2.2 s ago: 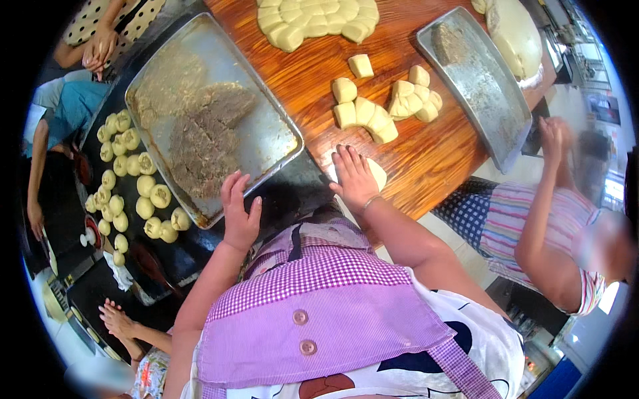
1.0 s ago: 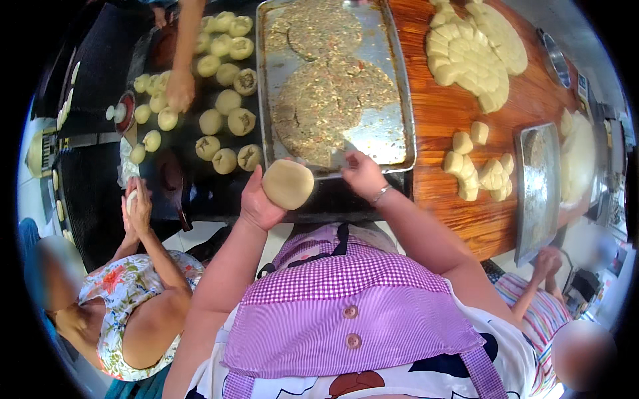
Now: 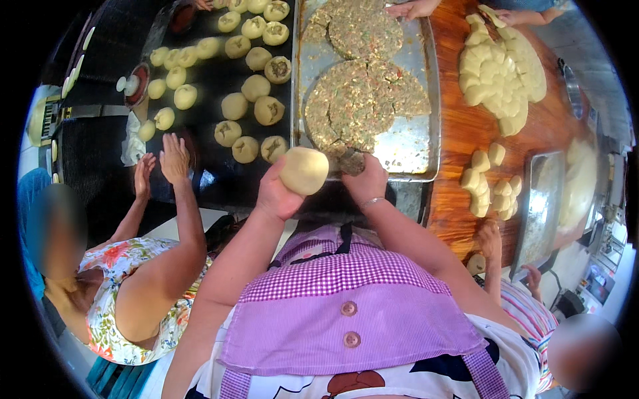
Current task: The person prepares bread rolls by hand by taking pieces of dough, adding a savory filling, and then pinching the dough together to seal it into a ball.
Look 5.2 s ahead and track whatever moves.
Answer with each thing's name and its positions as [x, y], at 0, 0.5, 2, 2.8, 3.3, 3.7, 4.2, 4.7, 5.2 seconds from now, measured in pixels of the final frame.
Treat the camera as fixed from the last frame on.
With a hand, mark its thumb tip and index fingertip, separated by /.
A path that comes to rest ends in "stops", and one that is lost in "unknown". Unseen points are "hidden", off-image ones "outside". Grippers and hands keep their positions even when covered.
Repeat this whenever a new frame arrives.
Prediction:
pale dough piece: [304, 171] [353, 157] [394, 145] [400, 140] [398, 141] [410, 154] [401, 152] [409, 158] [392, 166]
lump of brown savory filling: [350, 162] [358, 164] [398, 144] [402, 140] [408, 144] [414, 148] [402, 153] [410, 159] [392, 168]
left hand: [282, 155]/[303, 148] [356, 143]/[364, 132] [398, 134]/[394, 112] [391, 122]/[387, 106] [394, 138]/[392, 116] [395, 131]/[408, 120] [375, 134]/[394, 123] [409, 191]/[399, 130] [400, 204]/[394, 126]
right hand: [346, 175]/[363, 154] [361, 174]/[368, 134] [426, 127]/[411, 117] [423, 126]/[408, 115] [406, 141]/[404, 124] [412, 144]/[423, 119] [392, 152]/[403, 134] [395, 155]/[402, 143] [433, 165]/[400, 141]

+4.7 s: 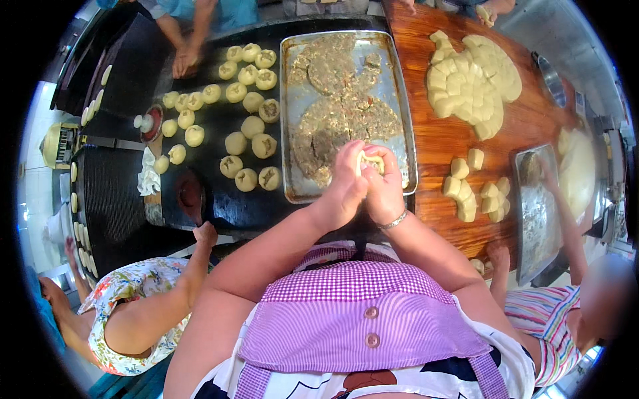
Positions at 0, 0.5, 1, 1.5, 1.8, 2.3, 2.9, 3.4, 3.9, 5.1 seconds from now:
pale dough piece: [370, 165] [345, 172] [365, 184] [373, 202] [364, 208] [358, 231] [350, 207] [335, 195] [316, 204] [294, 220]
lump of brown savory filling: [371, 166] [354, 172] [365, 184] [377, 196] [367, 194] [367, 203] [366, 186] hidden hidden hidden
left hand: [369, 189]/[357, 142] [367, 204]/[354, 140] [376, 217]/[389, 167] [382, 216]/[390, 163] [384, 226]/[385, 157] [382, 226]/[379, 166] [381, 225]/[374, 157] [368, 201]/[362, 158] [358, 207]/[366, 181] [344, 202]/[348, 164]
right hand: [362, 166]/[366, 155] [382, 160]/[359, 150] [365, 191]/[353, 169] [392, 164]/[357, 165] [374, 180]/[359, 160] [369, 192]/[357, 158] [382, 169]/[357, 157] [385, 149]/[344, 158] [368, 143]/[325, 163] [363, 142]/[323, 157]

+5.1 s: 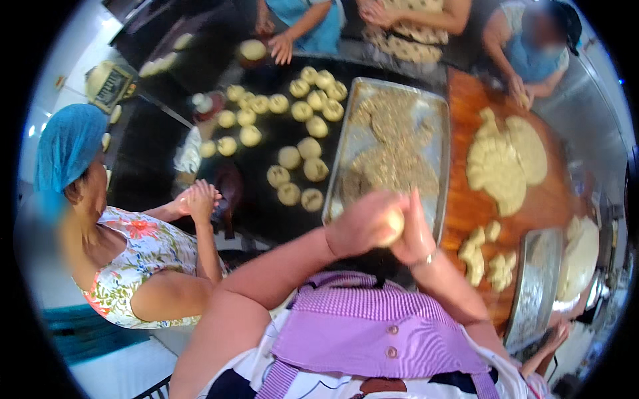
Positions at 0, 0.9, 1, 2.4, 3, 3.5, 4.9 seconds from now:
pale dough piece: [388, 225] [279, 125] [246, 128] [266, 131] stops
pale dough piece: [473, 277] [473, 277] [473, 277] [491, 303] [461, 305] [466, 290] [434, 282]
left hand: [393, 232]/[402, 204] [268, 116]/[267, 112] [233, 123]/[223, 113] [383, 255]/[393, 247] [383, 270]/[392, 262] [385, 275]/[394, 269] [392, 244]/[412, 265]
right hand: [413, 190]/[378, 194] [441, 238]/[435, 232] [446, 258]/[444, 254] [469, 307]/[482, 299] [432, 304]/[453, 290] [434, 285]/[450, 271] [420, 286]/[423, 276]

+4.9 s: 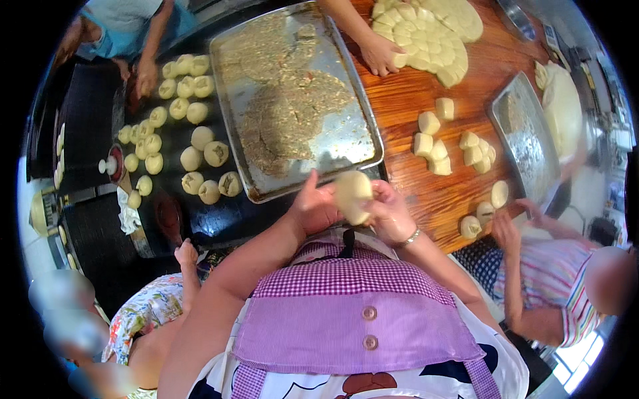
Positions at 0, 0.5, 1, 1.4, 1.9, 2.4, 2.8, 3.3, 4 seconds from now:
pale dough piece: [352, 197] [261, 197] [263, 190] [300, 170] [313, 152] [312, 148] [309, 142] [313, 142] [305, 139]
lump of brown savory filling: hidden [308, 162] [313, 156] [307, 169] [321, 151] [320, 152] [315, 139] hidden hidden
left hand: [314, 169]/[351, 181] [236, 188]/[264, 177] [241, 179]/[269, 170] [294, 152]/[310, 147] [306, 141]/[316, 130] [312, 142]/[316, 132] [303, 131]/[307, 116] [302, 125]/[301, 113] [306, 136]/[296, 119]
right hand: [362, 202]/[363, 189] [306, 173]/[317, 143] [311, 169]/[319, 147] [312, 176]/[305, 144] [337, 124]/[307, 133] [327, 133]/[314, 132] [336, 117]/[318, 121] [324, 118]/[312, 121] [313, 129]/[307, 121]

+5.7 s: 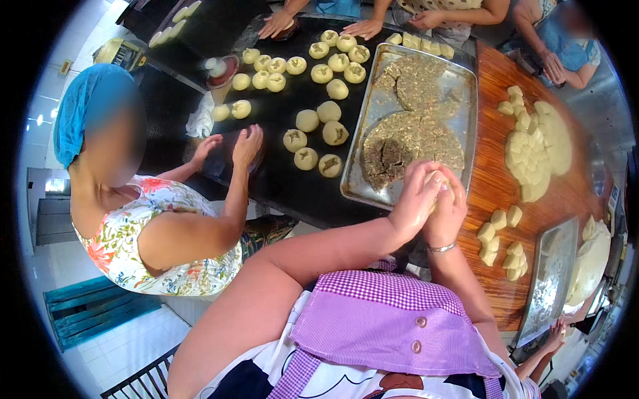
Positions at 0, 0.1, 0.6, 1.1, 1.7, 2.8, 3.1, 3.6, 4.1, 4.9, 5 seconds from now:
pale dough piece: [435, 183] [434, 193] [441, 199] [432, 213] [434, 211] [431, 211] [419, 223] [409, 224] [403, 212] [309, 105] [277, 91]
lump of brown savory filling: hidden hidden [442, 196] [435, 203] [426, 213] hidden hidden hidden hidden hidden hidden
left hand: [430, 174]/[436, 165] [427, 175]/[436, 163] [442, 225]/[442, 161] [432, 238]/[450, 196] [432, 237]/[452, 176] [437, 213]/[443, 187] [433, 227]/[437, 207] [418, 214]/[422, 203] [410, 207]/[413, 193] [294, 94]/[299, 87] [274, 94]/[270, 82]
right hand: [442, 185]/[443, 168] [445, 181]/[444, 168] [453, 189]/[447, 182] [446, 193]/[419, 188] [449, 191]/[416, 182] [455, 180]/[415, 178] [457, 190]/[408, 183] [444, 189]/[413, 168] [431, 189]/[404, 169] [444, 198]/[441, 187] [463, 218]/[463, 209]

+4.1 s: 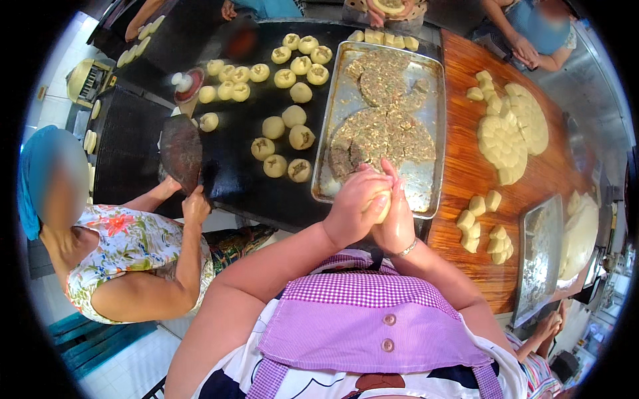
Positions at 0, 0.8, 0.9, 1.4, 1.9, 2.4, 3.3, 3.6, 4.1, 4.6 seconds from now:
pale dough piece: [380, 206] [269, 107] [237, 98] [255, 103] stops
pale dough piece: [470, 243] [470, 243] [470, 243] [467, 240] [445, 273] [447, 269] [445, 260] [437, 268] [383, 205] [347, 201]
left hand: [387, 202]/[388, 186] [253, 97]/[258, 90] [234, 102]/[230, 90] [319, 139]/[321, 123] [364, 193]/[372, 181] [374, 201]/[383, 195] [375, 217]/[384, 213] [392, 228]/[401, 224] [368, 177]/[390, 194] [328, 170]/[357, 183]
right hand: [407, 179]/[375, 163] [421, 189]/[416, 180] [443, 208]/[441, 200] [457, 244]/[475, 242] [434, 275]/[454, 270] [440, 262]/[456, 251] [439, 255]/[460, 249] [438, 276]/[447, 279] [412, 205]/[415, 196] [382, 193]/[395, 172]

